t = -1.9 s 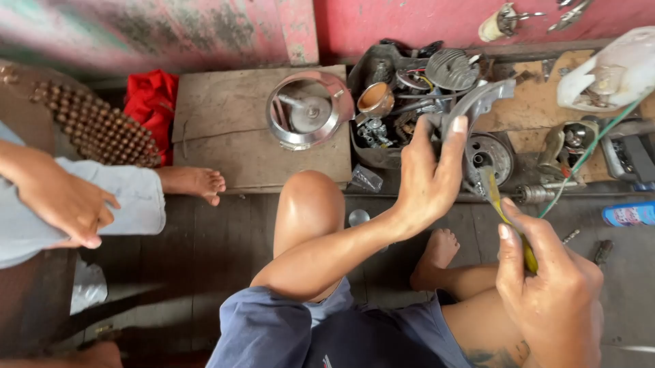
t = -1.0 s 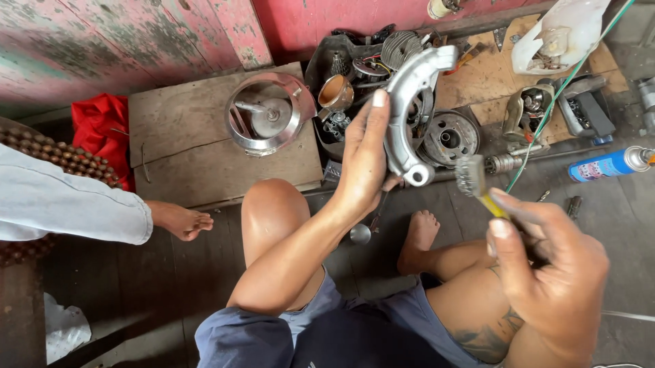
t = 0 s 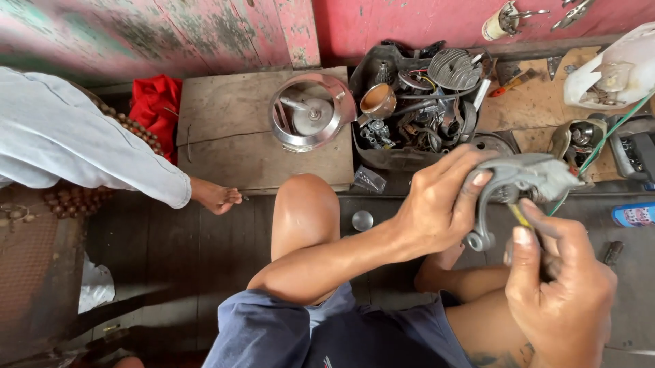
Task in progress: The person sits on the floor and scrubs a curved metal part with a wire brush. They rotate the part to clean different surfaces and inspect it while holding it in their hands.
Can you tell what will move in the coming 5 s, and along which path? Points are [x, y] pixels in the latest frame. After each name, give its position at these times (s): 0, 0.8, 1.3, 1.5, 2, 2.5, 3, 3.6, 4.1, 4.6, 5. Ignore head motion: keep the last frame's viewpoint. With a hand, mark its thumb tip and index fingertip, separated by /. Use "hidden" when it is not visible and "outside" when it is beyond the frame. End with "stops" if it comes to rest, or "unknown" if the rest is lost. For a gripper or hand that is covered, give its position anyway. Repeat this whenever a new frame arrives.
curved silver metal brake shoe: [504, 174] [488, 169] [490, 161] [490, 168] [486, 158] [478, 154] [482, 160] [494, 168] [491, 168] [506, 183] [491, 176]
yellow-handled wire brush: [524, 223] [515, 235] [508, 239] [507, 237] [501, 239] [505, 244] [509, 245] [514, 222] [519, 219] [524, 241] [510, 261]
left hand: [482, 172]/[497, 156] [471, 162]/[496, 143] [470, 159]/[483, 166] [472, 165]/[488, 165] [466, 156]/[482, 158] [459, 156]/[480, 141] [465, 161]/[481, 156] [476, 163]/[486, 176] [477, 162]/[492, 154] [490, 185]/[506, 180] [477, 173]/[492, 189]
right hand: [525, 229]/[528, 216] [509, 244]/[507, 217] [508, 253]/[501, 230] [508, 251]/[502, 233] [501, 258]/[490, 231] [505, 260]/[495, 237] [511, 258]/[502, 236] [511, 230]/[507, 206] [517, 224]/[509, 205] [522, 250]/[519, 225] [509, 276]/[499, 247]

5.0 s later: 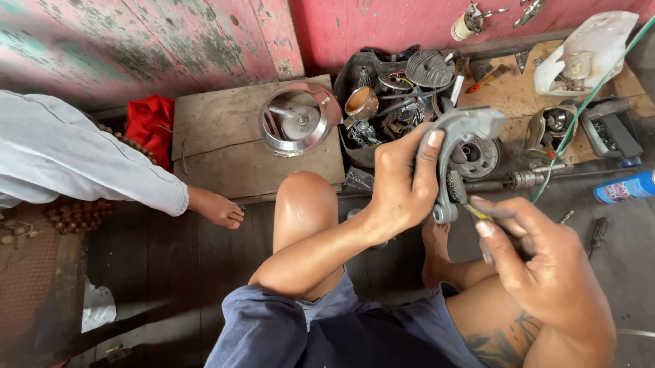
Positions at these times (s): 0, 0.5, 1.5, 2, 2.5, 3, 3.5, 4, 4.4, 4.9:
curved silver metal brake shoe: [452, 138] [439, 121] [451, 105] [448, 118] [454, 116] [452, 115] [475, 125] [464, 120] [430, 103] [444, 113]
yellow-handled wire brush: [485, 219] [467, 202] [478, 198] [478, 192] [476, 189] [477, 186] [495, 183] [486, 181] [463, 185] [468, 184]
left hand: [438, 134]/[457, 151] [426, 125]/[439, 138] [437, 106]/[449, 124] [431, 120]/[447, 107] [438, 121]/[451, 107] [434, 119]/[448, 116] [460, 129]/[475, 118] [449, 123]/[465, 112] [417, 102]/[433, 113] [429, 115]/[445, 118]
right hand: [485, 232]/[475, 208] [467, 211]/[457, 195] [470, 208]/[469, 185] [473, 201]/[473, 177] [468, 195]/[467, 175] [470, 194]/[467, 172] [487, 189]/[489, 174] [493, 183]/[478, 167] [462, 197]/[453, 168] [467, 199]/[456, 171]

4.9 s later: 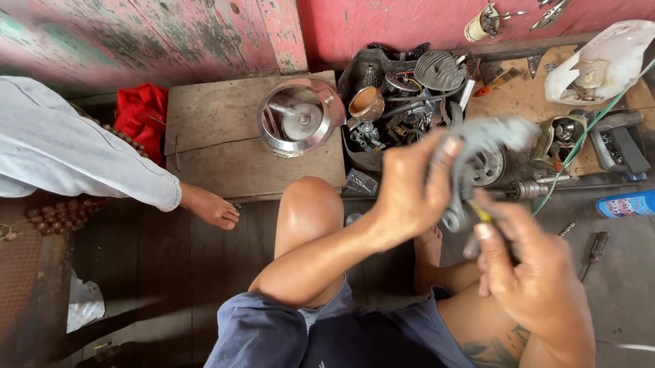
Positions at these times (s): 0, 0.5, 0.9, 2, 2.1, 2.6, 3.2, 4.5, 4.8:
curved silver metal brake shoe: [469, 143] [485, 153] [486, 149] [429, 66] [435, 77] [458, 117] [438, 163] [483, 189] [460, 206]
yellow-handled wire brush: [486, 218] [498, 214] [499, 211] [357, 339] [331, 362] [604, 264] [583, 187] [612, 217] [596, 241]
left hand: [452, 145]/[468, 147] [467, 155]/[485, 141] [465, 145]/[482, 141] [414, 55]/[431, 84] [422, 62]/[417, 96] [450, 104]/[456, 128] [430, 154]/[447, 157] [487, 205]/[490, 201] [486, 226]/[484, 216]
right hand: [484, 235]/[474, 202] [496, 229]/[488, 196] [492, 226]/[481, 199] [442, 332]/[408, 332] [486, 311]/[463, 286] [590, 278]/[602, 239] [559, 172]/[564, 186] [558, 204]/[580, 211] [559, 230]/[565, 238]

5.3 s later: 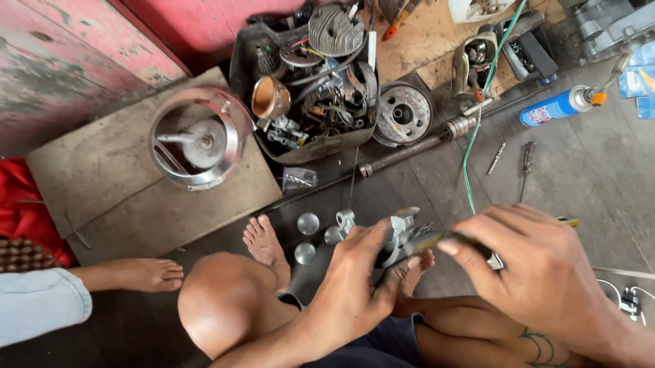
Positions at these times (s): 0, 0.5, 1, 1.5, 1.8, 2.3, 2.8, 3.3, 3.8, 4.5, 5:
curved silver metal brake shoe: [391, 243] [388, 256] [386, 255] [379, 255] [366, 238] [361, 230] [358, 244] [365, 251] [359, 258] [380, 262] [380, 258]
yellow-handled wire brush: [471, 242] [465, 255] [469, 252] [479, 229] [459, 216] [449, 199] [452, 232] [451, 249] [482, 233] [467, 264] [479, 256]
left hand: [409, 260]/[416, 214] [413, 268]/[420, 225] [420, 272]/[420, 222] [410, 279]/[410, 222] [403, 259]/[400, 206] [388, 250]/[375, 217] [382, 264]/[374, 225] [383, 270]/[383, 226] [388, 276]/[375, 260] [402, 280]/[405, 240] [381, 276]/[408, 216]
right hand: [443, 242]/[459, 244] [442, 257]/[453, 257] [452, 251]/[469, 258] [445, 221]/[456, 233] [426, 202]/[437, 217] [428, 195]/[432, 206] [430, 226]/[441, 236] [427, 243]/[438, 251] [458, 224]/[467, 238] [439, 261]/[454, 261] [449, 247]/[462, 248]

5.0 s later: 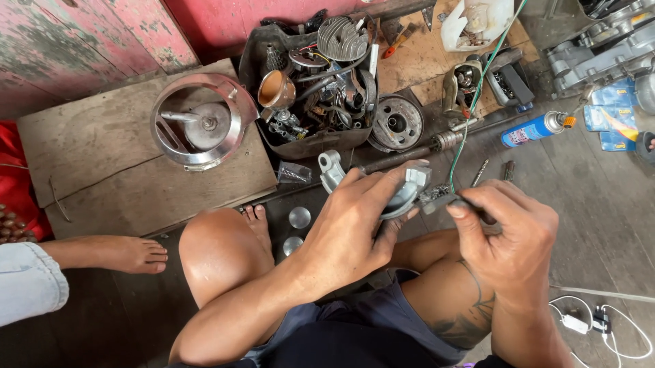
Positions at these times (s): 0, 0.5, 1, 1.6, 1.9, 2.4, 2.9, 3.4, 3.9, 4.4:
curved silver metal brake shoe: [389, 206] [390, 210] [388, 218] [380, 226] [375, 227] [383, 228] [389, 227] [397, 228] [398, 229] [383, 208]
yellow-handled wire brush: [479, 209] [485, 204] [487, 204] [466, 213] [471, 207] [474, 214] [482, 212] [481, 226] [481, 234] [481, 223]
left hand: [388, 226]/[418, 164] [373, 231]/[418, 171] [372, 228]/[409, 179] [363, 238]/[401, 186] [355, 236]/[394, 184] [358, 238]/[404, 186] [363, 242]/[411, 186] [375, 232]/[419, 188] [387, 245]/[429, 195] [368, 226]/[409, 173]
right hand: [453, 199]/[463, 206] [457, 211]/[467, 204] [457, 205]/[467, 204] [437, 233]/[447, 216] [438, 216]/[450, 206] [443, 228]/[455, 214] [452, 221]/[463, 210] [454, 245]/[462, 228] [451, 237]/[465, 233] [452, 224]/[462, 220]

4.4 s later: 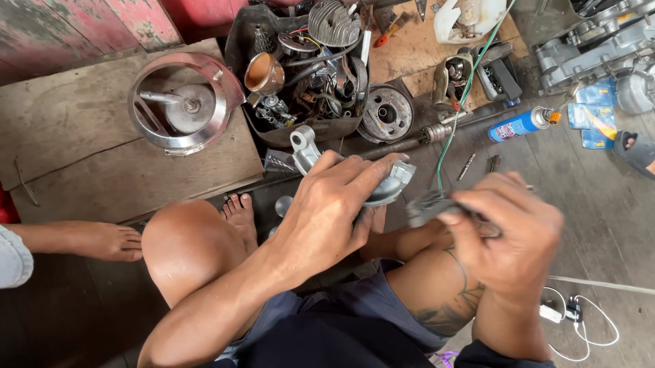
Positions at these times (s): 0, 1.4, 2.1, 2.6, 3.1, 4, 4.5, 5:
curved silver metal brake shoe: [370, 192] [366, 192] [367, 196] [363, 193] [376, 199] [395, 218] [379, 199] [380, 190]
yellow-handled wire brush: [469, 208] [463, 191] [450, 200] [447, 200] [481, 185] [472, 190] [481, 190] [459, 198]
left hand: [354, 210]/[398, 155] [357, 215]/[391, 158] [368, 219]/[393, 168] [364, 217]/[382, 193] [398, 212]/[397, 188] [427, 240]/[425, 217] [399, 211]/[399, 173] [373, 214]/[397, 160]
right hand: [440, 208]/[450, 205] [436, 183]/[448, 189] [426, 196]/[435, 202] [424, 194]/[434, 204] [484, 190]/[462, 198] [444, 225]/[459, 205] [457, 180]/[467, 193] [433, 194]/[446, 202]

